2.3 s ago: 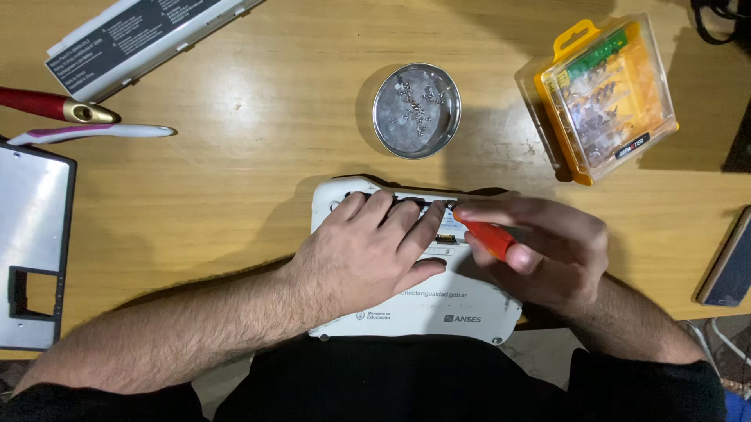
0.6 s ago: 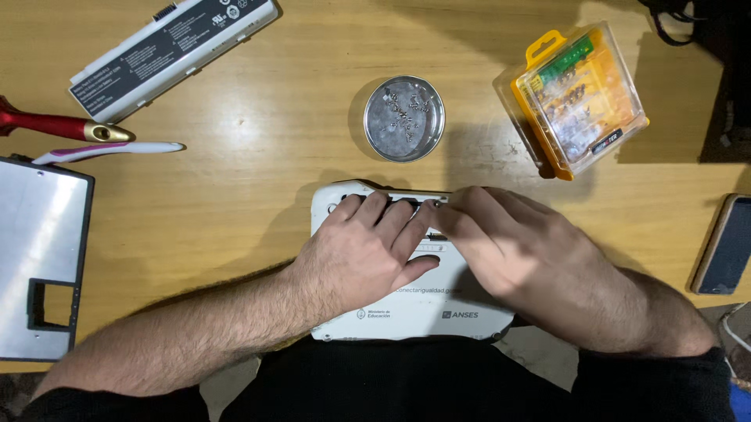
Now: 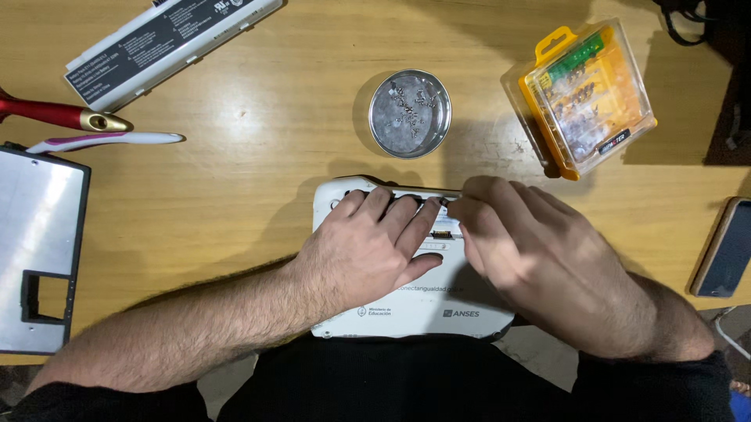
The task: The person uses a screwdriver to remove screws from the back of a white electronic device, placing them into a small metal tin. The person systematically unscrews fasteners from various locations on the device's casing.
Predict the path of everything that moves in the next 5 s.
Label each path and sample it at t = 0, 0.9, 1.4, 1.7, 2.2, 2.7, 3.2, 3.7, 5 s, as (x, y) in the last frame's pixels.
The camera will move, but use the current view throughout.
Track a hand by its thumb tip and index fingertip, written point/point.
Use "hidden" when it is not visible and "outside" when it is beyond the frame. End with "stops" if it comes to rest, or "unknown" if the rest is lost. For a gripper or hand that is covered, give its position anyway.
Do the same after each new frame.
red and orange screwdriver: hidden (469, 214) (459, 214) (460, 215) (472, 214) (473, 217) (459, 211) (454, 211) (577, 208)
white netbook: (415, 264) (415, 264) (415, 264) (415, 264) (415, 264) (415, 264) (415, 264) (415, 264) (423, 289)
left hand: (440, 262)/(432, 202) (440, 263)/(431, 200) (440, 262)/(430, 203) (440, 260)/(430, 204) (438, 261)/(429, 206) (438, 261)/(429, 205) (438, 261)/(430, 205) (438, 260)/(432, 203) (424, 263)/(398, 213)
right hand: (460, 225)/(458, 207) (454, 223)/(509, 219) (470, 229)/(489, 217) (463, 239)/(481, 205) (452, 232)/(517, 201) (461, 240)/(519, 200) (453, 218)/(484, 218) (455, 213)/(485, 224) (538, 225)/(527, 210)

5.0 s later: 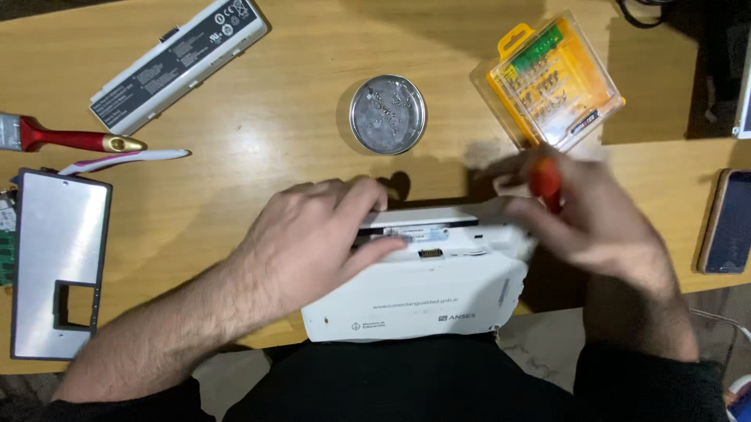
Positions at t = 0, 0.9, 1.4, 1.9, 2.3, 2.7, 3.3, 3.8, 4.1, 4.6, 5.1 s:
red and orange screwdriver: (544, 182) (606, 392) (626, 417) (630, 421) (502, 206) (510, 190) (492, 109) (430, 113) (415, 129) (413, 132) (428, 141)
white netbook: (413, 277) (426, 317) (441, 330) (424, 342) (393, 261) (391, 256) stops
round metal tin of screws: (387, 114) (387, 114) (387, 114) (387, 114) (387, 114) (387, 114) (387, 114) (385, 133) (383, 134) (382, 135) (385, 126)
left hand: (404, 245)/(377, 201) (379, 289)/(374, 306) (369, 400)/(370, 309) (341, 395)/(328, 340) (346, 208)/(334, 188) (334, 188)/(338, 178) (381, 182)/(375, 52) (376, 186)/(374, 69) (377, 187)/(377, 75) (378, 186)/(380, 81) (375, 170)/(366, 69)
right hand: (509, 200)/(501, 190) (515, 348)/(577, 340) (514, 366)/(577, 351) (547, 343)/(526, 301) (445, 202)/(492, 207) (454, 191)/(484, 186) (448, 102)/(467, 101) (411, 124)/(430, 101) (393, 139)/(409, 112) (393, 142)/(406, 117) (411, 147)/(426, 122)

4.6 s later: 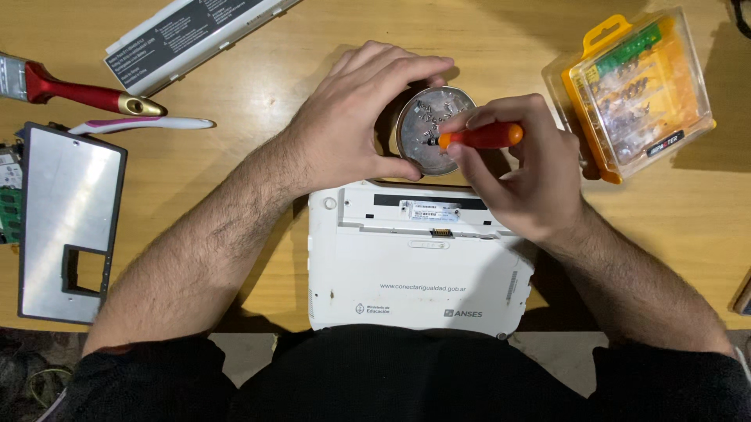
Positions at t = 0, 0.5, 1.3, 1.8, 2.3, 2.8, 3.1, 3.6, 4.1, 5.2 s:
red and orange screwdriver: (480, 137) (501, 153) (488, 166) (421, 195) (430, 169) (562, 198) (534, 222) (526, 223) (524, 223) (538, 218)
left hand: (422, 187)/(450, 69) (423, 169)/(439, 54) (359, 170)/(381, 172) (320, 207)/(317, 203) (337, 231)/(338, 223) (383, 259)/(379, 242) (470, 270)/(448, 220) (466, 266)/(444, 219) stops
right hand: (453, 144)/(476, 119) (478, 156)/(505, 133) (466, 170)/(492, 147) (408, 204)/(423, 186) (418, 172)/(439, 152) (552, 192)/(579, 191) (522, 226)/(549, 226) (509, 231)/(537, 230) (507, 228)/(535, 229) (519, 219)/(571, 204)

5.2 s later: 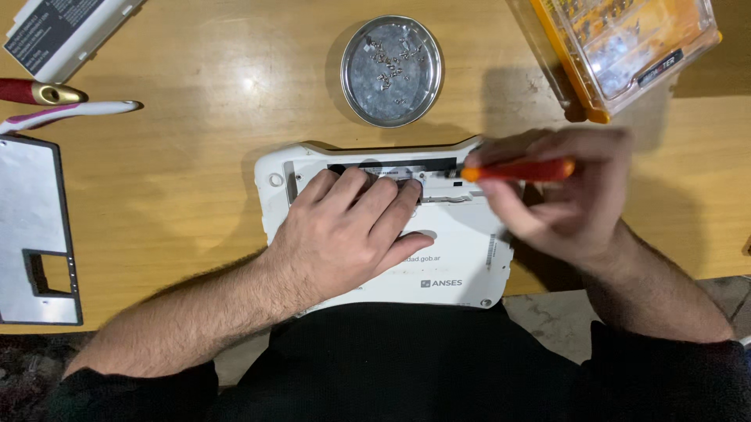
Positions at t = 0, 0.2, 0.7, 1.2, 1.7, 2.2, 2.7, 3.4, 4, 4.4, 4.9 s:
red and orange screwdriver: (509, 172) (491, 184) (556, 167) (558, 176) (546, 175) (544, 176) (527, 192) (530, 179) (521, 190) (520, 190) (525, 186)
left hand: (436, 237)/(410, 185) (435, 235)/(412, 183) (435, 237)/(414, 187) (475, 236)/(466, 180) (477, 234)/(467, 181) (478, 240)/(477, 172) stops
right hand: (490, 176)/(543, 152) (473, 190)/(524, 176) (520, 168)/(591, 151) (524, 178)/(533, 170) (517, 177)/(531, 183) (517, 168)/(555, 165) (512, 202)/(550, 193) (509, 186)/(559, 187) (508, 225)/(533, 207) (507, 220)/(530, 211) (508, 209)/(540, 201)

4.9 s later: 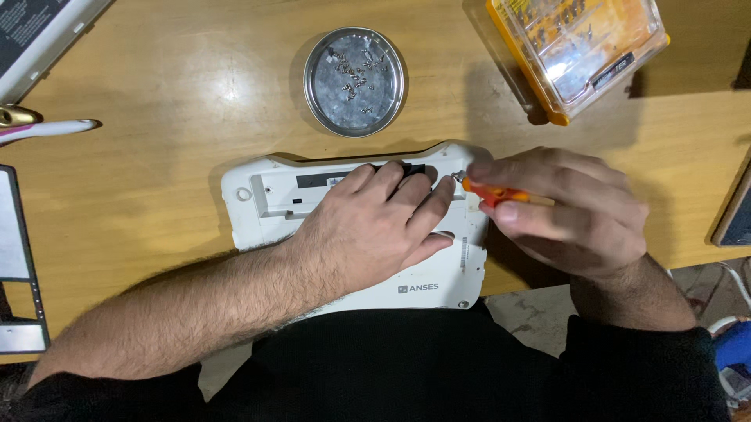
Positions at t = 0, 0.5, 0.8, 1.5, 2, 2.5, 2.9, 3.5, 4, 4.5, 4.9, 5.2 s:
right hand: (477, 215)/(504, 207) (473, 194)/(515, 199) (480, 210)/(506, 214) (467, 220)/(513, 214) (485, 203)/(500, 204) (478, 207)/(499, 197) (493, 209)/(503, 197) (475, 213)/(504, 205) (478, 194)/(519, 196) (479, 211)/(524, 203) (472, 210)/(511, 204) (468, 204)/(504, 198)

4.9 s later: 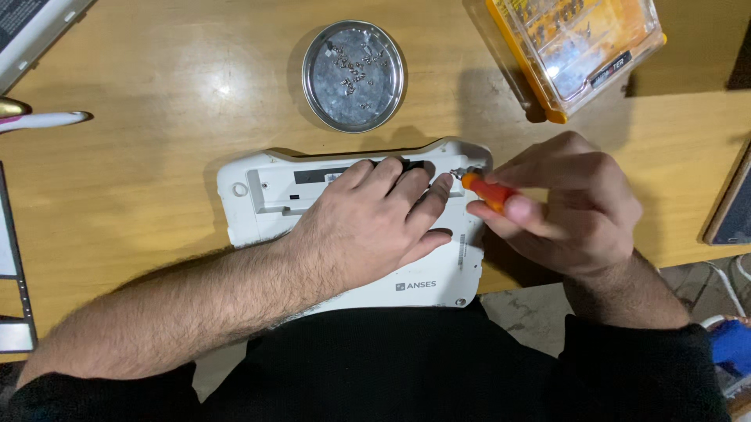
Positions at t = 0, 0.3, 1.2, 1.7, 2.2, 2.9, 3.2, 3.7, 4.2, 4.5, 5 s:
red and orange screwdriver: (489, 192) (487, 192) (481, 184) (486, 189) (498, 183) (493, 191) (496, 188) (529, 165) (497, 63) (462, 90) (456, 92)
right hand: (472, 207)/(513, 201) (468, 201)/(506, 195) (483, 191)/(502, 188) (474, 205)/(509, 192) (468, 198)/(494, 173) (482, 208)/(509, 208) (485, 199)/(507, 205) (512, 160)/(556, 131) (476, 65)/(502, 33) (443, 86)/(464, 77) (434, 91)/(453, 85)

